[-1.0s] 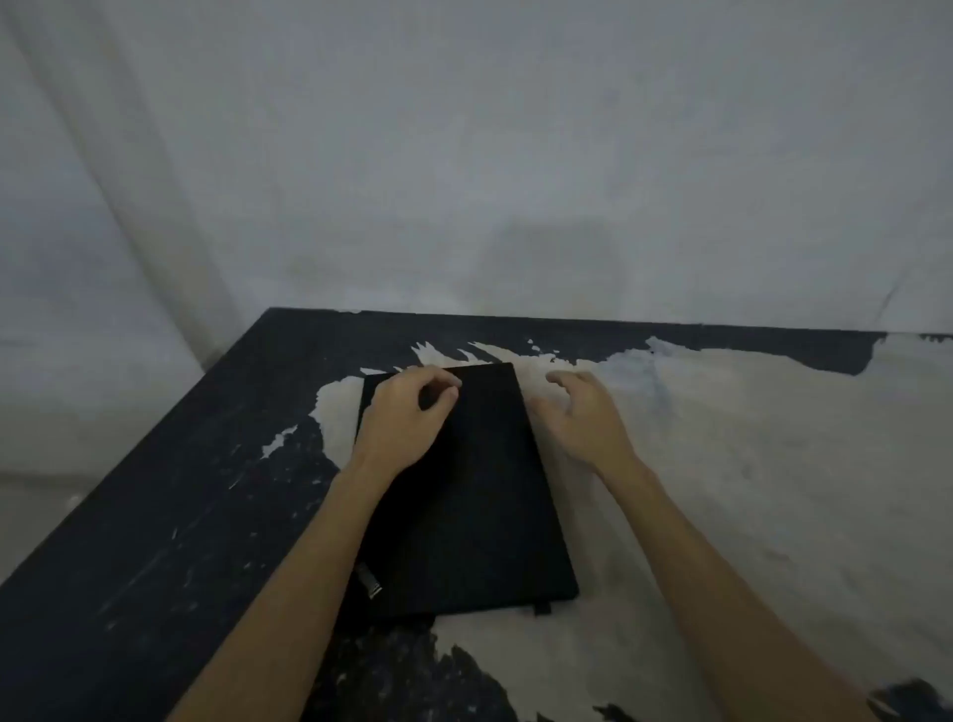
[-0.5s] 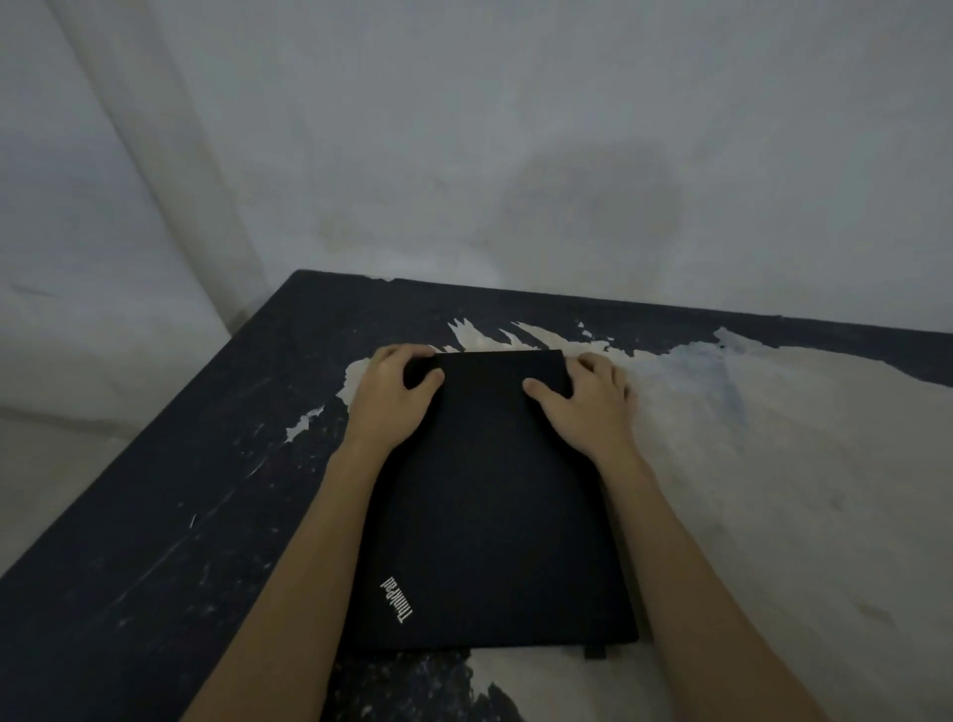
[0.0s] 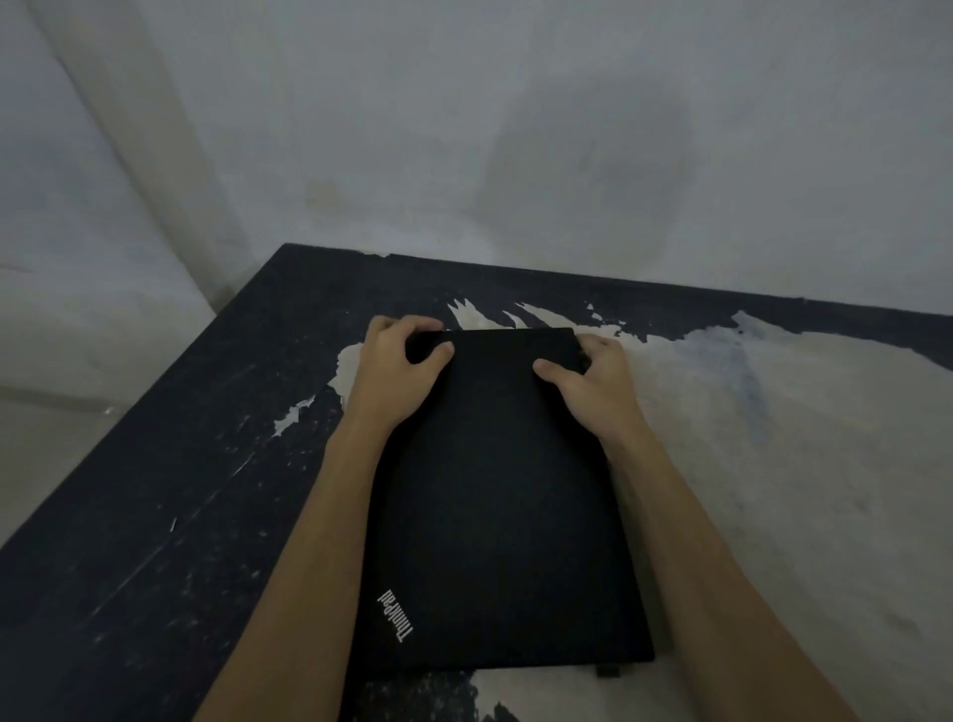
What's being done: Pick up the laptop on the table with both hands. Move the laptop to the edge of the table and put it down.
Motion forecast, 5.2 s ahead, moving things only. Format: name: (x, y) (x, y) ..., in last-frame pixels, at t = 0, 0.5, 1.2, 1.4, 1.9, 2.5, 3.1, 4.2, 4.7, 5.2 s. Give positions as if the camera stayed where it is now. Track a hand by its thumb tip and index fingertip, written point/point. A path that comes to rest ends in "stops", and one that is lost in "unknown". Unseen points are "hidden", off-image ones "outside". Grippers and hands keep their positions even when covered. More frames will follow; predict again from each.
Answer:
black ThinkPad laptop: (496, 488) (503, 499) (478, 536) (483, 537) (467, 439) (477, 360) (508, 377) (724, 327) (726, 350) (704, 367)
left hand: (448, 344)/(439, 324) (455, 330)/(458, 326) (487, 300)/(437, 368) (485, 289)/(432, 363) (329, 229)/(323, 315) (288, 229)/(290, 297) (351, 259)/(376, 272) (559, 260)/(551, 238) (599, 321)/(583, 291) (597, 329)/(578, 313)
right hand: (530, 361)/(549, 355) (564, 341)/(551, 324) (514, 329)/(512, 295) (506, 335)/(492, 313) (565, 339)/(536, 319) (626, 254)/(630, 245) (655, 244)/(659, 231) (888, 286)/(863, 274) (855, 313)/(833, 311) (820, 339)/(797, 351)

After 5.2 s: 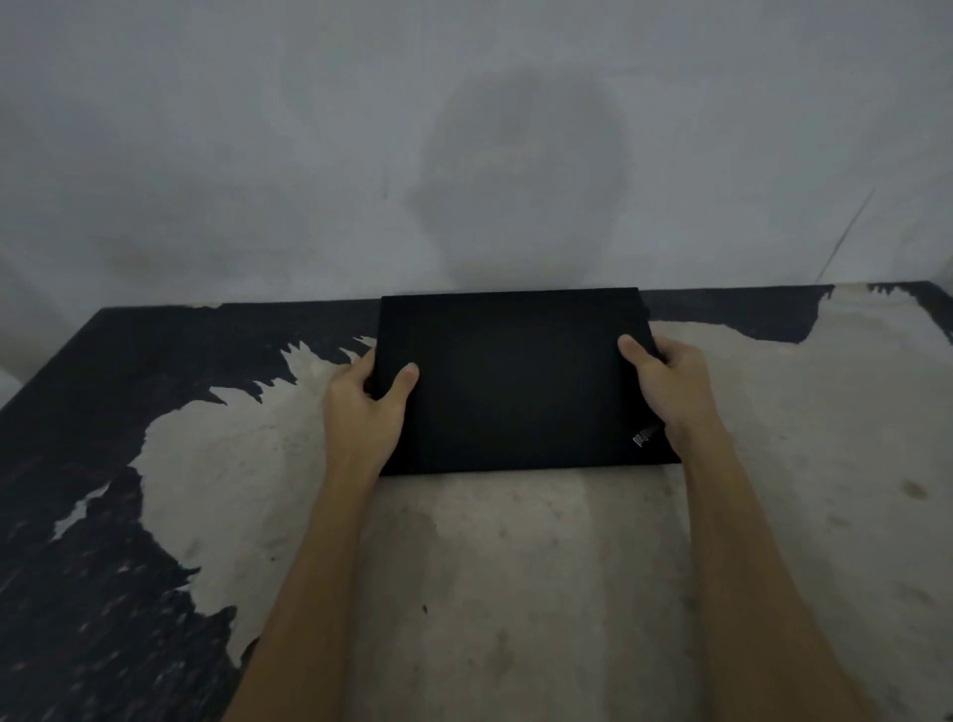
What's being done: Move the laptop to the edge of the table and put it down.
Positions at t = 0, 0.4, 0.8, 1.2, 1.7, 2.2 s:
black ThinkPad laptop: (518, 380) (515, 386) (515, 389) (516, 389) (514, 386) (498, 376)
left hand: (410, 358)/(397, 343) (411, 363)/(400, 364) (411, 366)/(406, 374) (387, 352)/(382, 351) (386, 350)/(382, 352) (368, 339)/(360, 335)
right hand: (628, 333)/(615, 346) (621, 344)/(616, 359) (620, 351)/(618, 356) (623, 344)/(639, 345) (625, 342)/(636, 344) (615, 339)/(623, 335)

